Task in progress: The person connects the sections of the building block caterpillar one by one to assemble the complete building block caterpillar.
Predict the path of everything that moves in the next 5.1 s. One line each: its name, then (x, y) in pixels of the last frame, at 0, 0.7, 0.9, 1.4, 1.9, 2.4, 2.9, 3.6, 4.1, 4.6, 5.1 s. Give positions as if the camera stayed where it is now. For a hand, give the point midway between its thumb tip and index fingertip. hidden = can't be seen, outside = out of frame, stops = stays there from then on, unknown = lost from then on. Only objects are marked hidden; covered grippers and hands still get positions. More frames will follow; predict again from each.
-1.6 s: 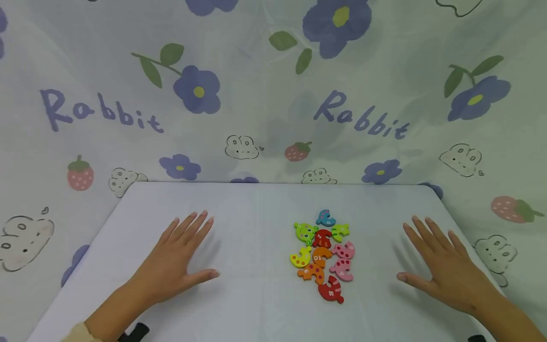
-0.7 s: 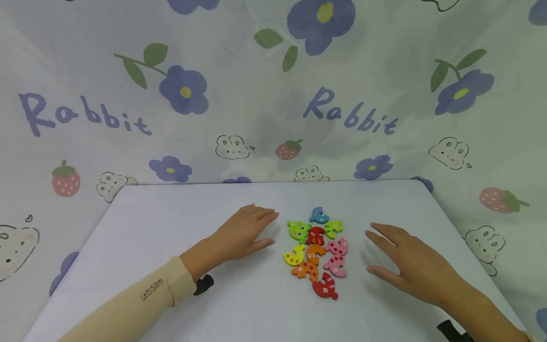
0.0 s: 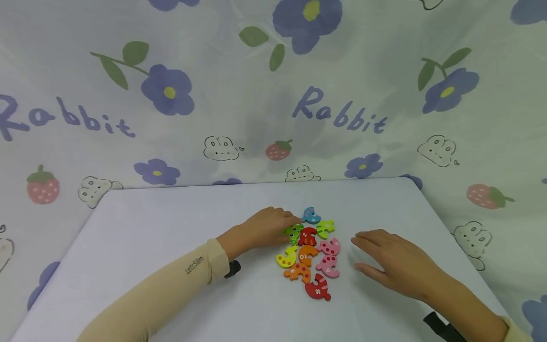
green caterpillar head block: (294, 233) (274, 236) (267, 239) (262, 242) (248, 257) (233, 274) (220, 288) (221, 285) stops
left hand: (292, 235) (268, 241) (255, 242) (245, 245) (231, 260) (212, 284) (199, 310) (214, 291) stops
right hand: (351, 259) (354, 262) (353, 262) (348, 262) (337, 259) (316, 248) (303, 244) (295, 237) (299, 244) stops

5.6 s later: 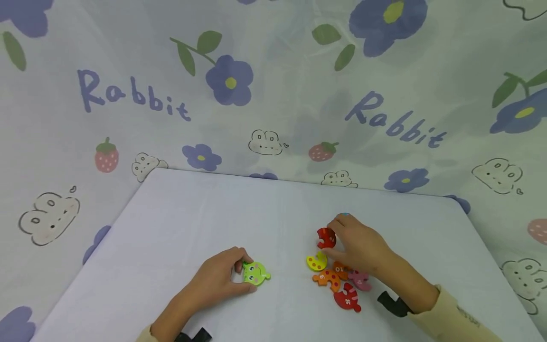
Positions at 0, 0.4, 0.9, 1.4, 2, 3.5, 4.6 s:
red number 2 block: (327, 237) (309, 247) (285, 260) (272, 273) stops
right hand: (323, 246) (304, 256) (280, 270) (266, 281) (265, 282) (268, 283) (321, 261)

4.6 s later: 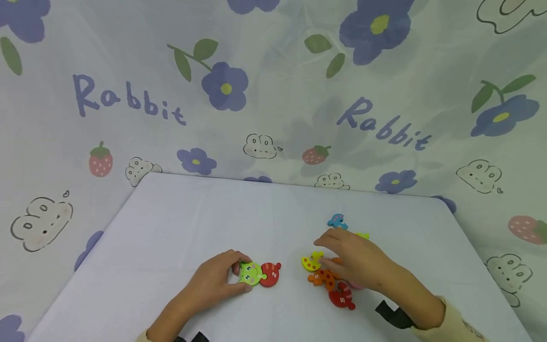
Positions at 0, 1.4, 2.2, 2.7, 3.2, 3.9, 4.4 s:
orange dotted number 3 block: (323, 278) (312, 292) (290, 273) (281, 277) stops
right hand: (315, 260) (302, 301) (280, 278) (271, 285) (272, 282) (271, 283) (269, 286)

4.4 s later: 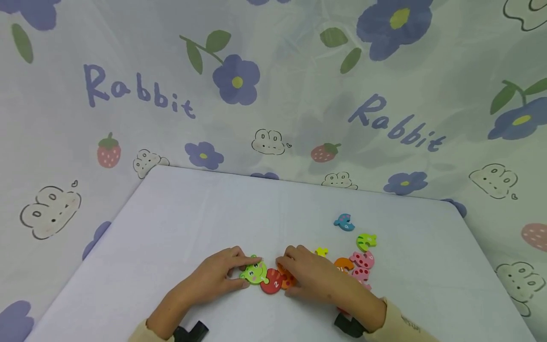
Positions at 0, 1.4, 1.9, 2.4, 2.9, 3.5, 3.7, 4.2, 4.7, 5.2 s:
green caterpillar head block: (255, 272) (253, 262) stops
red number 2 block: (272, 281) (259, 283) stops
orange dotted number 3 block: (286, 276) (272, 290) stops
right hand: (274, 284) (263, 297) (273, 293) (291, 289) (307, 285) (329, 262) (337, 261) (343, 270) (347, 273) (356, 261)

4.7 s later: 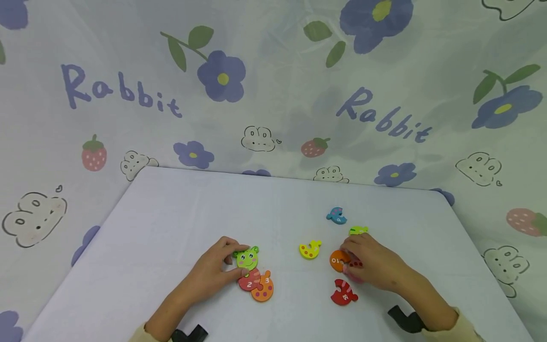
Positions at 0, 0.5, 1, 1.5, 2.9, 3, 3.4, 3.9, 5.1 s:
green striped block: (359, 231) (359, 231) (357, 233) (356, 233) (341, 241) (340, 240) (339, 244) (335, 247) (335, 249)
orange number 10 block: (339, 260) (339, 260) (339, 260) (339, 260) (339, 260) (339, 260) (337, 265) (332, 268) (328, 270)
right hand: (340, 267) (349, 254) (356, 240) (350, 239) (332, 247) (333, 245) (331, 249) (334, 253) (334, 257)

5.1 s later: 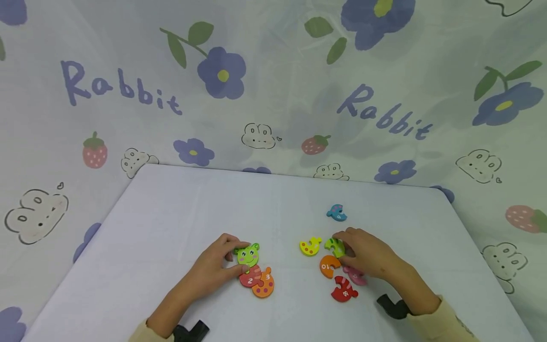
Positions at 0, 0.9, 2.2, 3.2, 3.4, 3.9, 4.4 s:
pink dotted block: (355, 275) (355, 275) (363, 287) (361, 290) (352, 282) (313, 266) (276, 267)
right hand: (334, 254) (344, 251) (356, 295) (356, 301) (348, 294) (307, 274) (270, 275)

